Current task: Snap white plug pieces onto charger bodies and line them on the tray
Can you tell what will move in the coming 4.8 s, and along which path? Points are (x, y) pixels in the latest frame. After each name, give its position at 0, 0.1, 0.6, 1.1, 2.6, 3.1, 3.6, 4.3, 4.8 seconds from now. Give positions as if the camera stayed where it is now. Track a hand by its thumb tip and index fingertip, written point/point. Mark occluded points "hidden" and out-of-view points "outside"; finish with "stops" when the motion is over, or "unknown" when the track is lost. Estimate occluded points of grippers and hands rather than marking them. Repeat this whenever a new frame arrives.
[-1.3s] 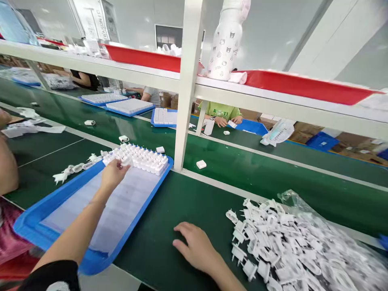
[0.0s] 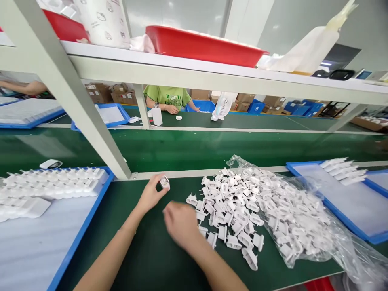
white charger body: (164, 183) (167, 196) (169, 198) (168, 202) hidden (46, 207) stops
white charger body: (101, 164) (101, 164) (101, 164) (101, 164) (101, 164) (101, 164) (177, 161) (170, 196) (172, 198)
white two-pin plug piece: hidden hidden (183, 190) (168, 197) hidden (38, 205) stops
white two-pin plug piece: hidden hidden hidden hidden hidden hidden hidden (198, 177) (168, 195)
left hand: (167, 186)/(166, 172) (167, 202)/(169, 185) (173, 205)/(164, 185) (167, 206)/(164, 185) unknown
right hand: (168, 211)/(169, 214) (183, 196)/(190, 196) (181, 193)/(180, 188) (168, 200)/(166, 195) (170, 231)/(165, 219) (148, 279)/(150, 274) unknown

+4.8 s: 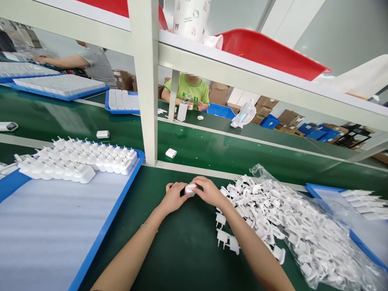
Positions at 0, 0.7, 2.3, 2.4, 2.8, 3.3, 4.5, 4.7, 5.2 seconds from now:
white charger body: (189, 192) (188, 192) (94, 175) stops
white charger body: (171, 153) (171, 153) (212, 158) (209, 157) (191, 181) (186, 182) (191, 185) stops
white two-pin plug piece: (191, 188) (190, 187) (90, 170) stops
white two-pin plug piece: hidden hidden hidden hidden hidden (216, 187) (194, 181) stops
left hand: (191, 194)/(191, 188) (189, 191)/(190, 190) (205, 163)/(207, 156) (205, 164)/(203, 157) (193, 184)/(186, 174) (187, 185)/(188, 181) (192, 188)/(191, 184) (192, 188)/(192, 184) (191, 183)/(192, 184)
right hand: (194, 188)/(191, 188) (193, 191)/(193, 190) (161, 224)/(163, 224) unknown

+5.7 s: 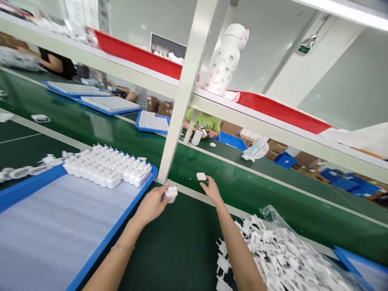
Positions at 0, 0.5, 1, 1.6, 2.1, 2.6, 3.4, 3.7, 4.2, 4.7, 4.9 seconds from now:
white charger body: (172, 195) (117, 182) (122, 182) (122, 182) (122, 182) (122, 182) (122, 182) (122, 182) (122, 182) hidden hidden
white charger body: (201, 176) (206, 179) (191, 206) (201, 218) (201, 218) (203, 216) (205, 228) (204, 229) (203, 229) (203, 236) (197, 237)
white two-pin plug piece: (173, 190) (118, 178) (121, 177) (121, 177) (121, 177) (121, 177) (121, 177) (121, 177) (121, 177) hidden hidden
white two-pin plug piece: hidden hidden hidden hidden (231, 210) (205, 205) (218, 215) (207, 226) (204, 225) (204, 229) (199, 230)
left hand: (166, 195)/(169, 188) (119, 186)/(112, 183) (195, 212)/(194, 200) (199, 224)/(202, 216) (201, 223)/(202, 218) (206, 211)/(208, 203) (193, 228)/(201, 207) (204, 235)/(205, 231) (206, 231)/(208, 230) (204, 243)/(206, 235) (196, 237)/(196, 228)
right hand: (201, 184)/(203, 177) (206, 183)/(208, 175) (202, 215)/(192, 203) (228, 216)/(235, 219) (233, 210)/(226, 206) (211, 209)/(208, 207) (218, 216)/(219, 218) (209, 226)/(206, 226) (207, 228)/(206, 227) (208, 239)/(204, 234) (212, 225)/(206, 213)

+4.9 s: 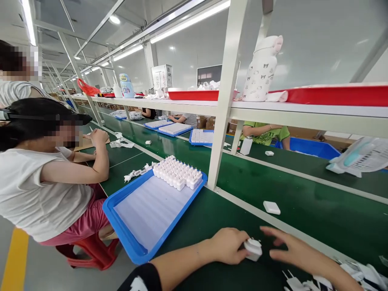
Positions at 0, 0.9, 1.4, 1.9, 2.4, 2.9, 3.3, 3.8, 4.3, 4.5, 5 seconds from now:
white charger body: (253, 250) (192, 189) (186, 185) stops
white charger body: (272, 208) (266, 204) (256, 215) (245, 227) (247, 227) (247, 227) (245, 228) (251, 236) (249, 237) (250, 236) (249, 239)
white two-pin plug piece: (255, 243) (203, 196) (186, 181) stops
white two-pin plug piece: hidden hidden hidden hidden outside outside (278, 242) (261, 232) (253, 232) (252, 231) (250, 234)
left hand: (248, 243)/(249, 236) (204, 193)/(200, 195) unknown
right hand: (272, 242)/(264, 227) (264, 207)/(265, 200) unknown

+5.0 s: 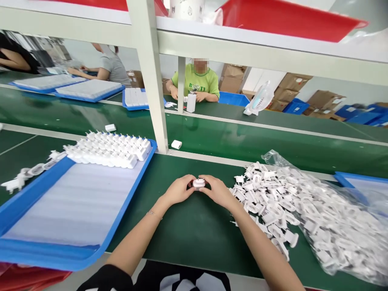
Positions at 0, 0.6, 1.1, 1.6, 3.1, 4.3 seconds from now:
white charger body: (199, 185) (133, 164) (136, 163) stops
white charger body: (176, 145) (176, 145) (202, 147) (214, 157) (199, 179) (180, 178)
white two-pin plug piece: (199, 181) (132, 160) stops
white two-pin plug piece: hidden hidden (234, 200) (232, 198) (204, 177) (181, 173)
left hand: (194, 188)/(197, 182) (138, 166)/(130, 167) (194, 155)/(195, 144) (208, 167)/(206, 156) (206, 187)/(204, 184) (181, 182)/(179, 178)
right hand: (202, 187)/(198, 177) (220, 193)/(216, 186) (255, 180)/(252, 172) (232, 203)/(232, 198) (208, 181)/(205, 177) (201, 191)/(203, 175)

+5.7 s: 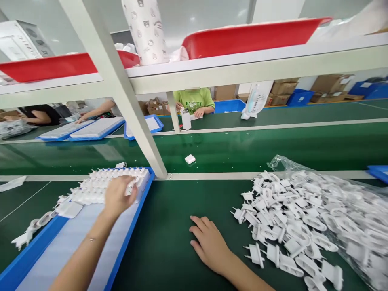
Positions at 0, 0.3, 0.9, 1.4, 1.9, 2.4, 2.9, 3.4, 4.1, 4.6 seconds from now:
white charger body: (190, 159) (195, 157) (210, 193) (211, 202) (215, 212) (217, 212) (214, 214) (214, 215) (216, 215) (224, 238)
white two-pin plug piece: hidden hidden hidden (250, 219) (254, 208) (223, 204) (217, 209) (216, 210) (218, 206) (219, 217)
left hand: (146, 179)/(144, 174) (200, 160)/(197, 153) (212, 196)/(215, 189) (210, 209)/(215, 197) (210, 216)/(218, 204) (216, 219)/(214, 213) (218, 219)/(216, 213) (213, 211)/(214, 212) (214, 214)/(216, 208) (220, 249)/(214, 224)
right hand: (194, 241)/(189, 234) (224, 224)/(218, 216) (258, 222)/(244, 209) (256, 229)/(245, 219) (261, 205)/(252, 200) (223, 206)/(222, 199) (218, 212)/(214, 208) (216, 214)/(219, 215) (219, 216)/(218, 207) (244, 231)/(228, 223)

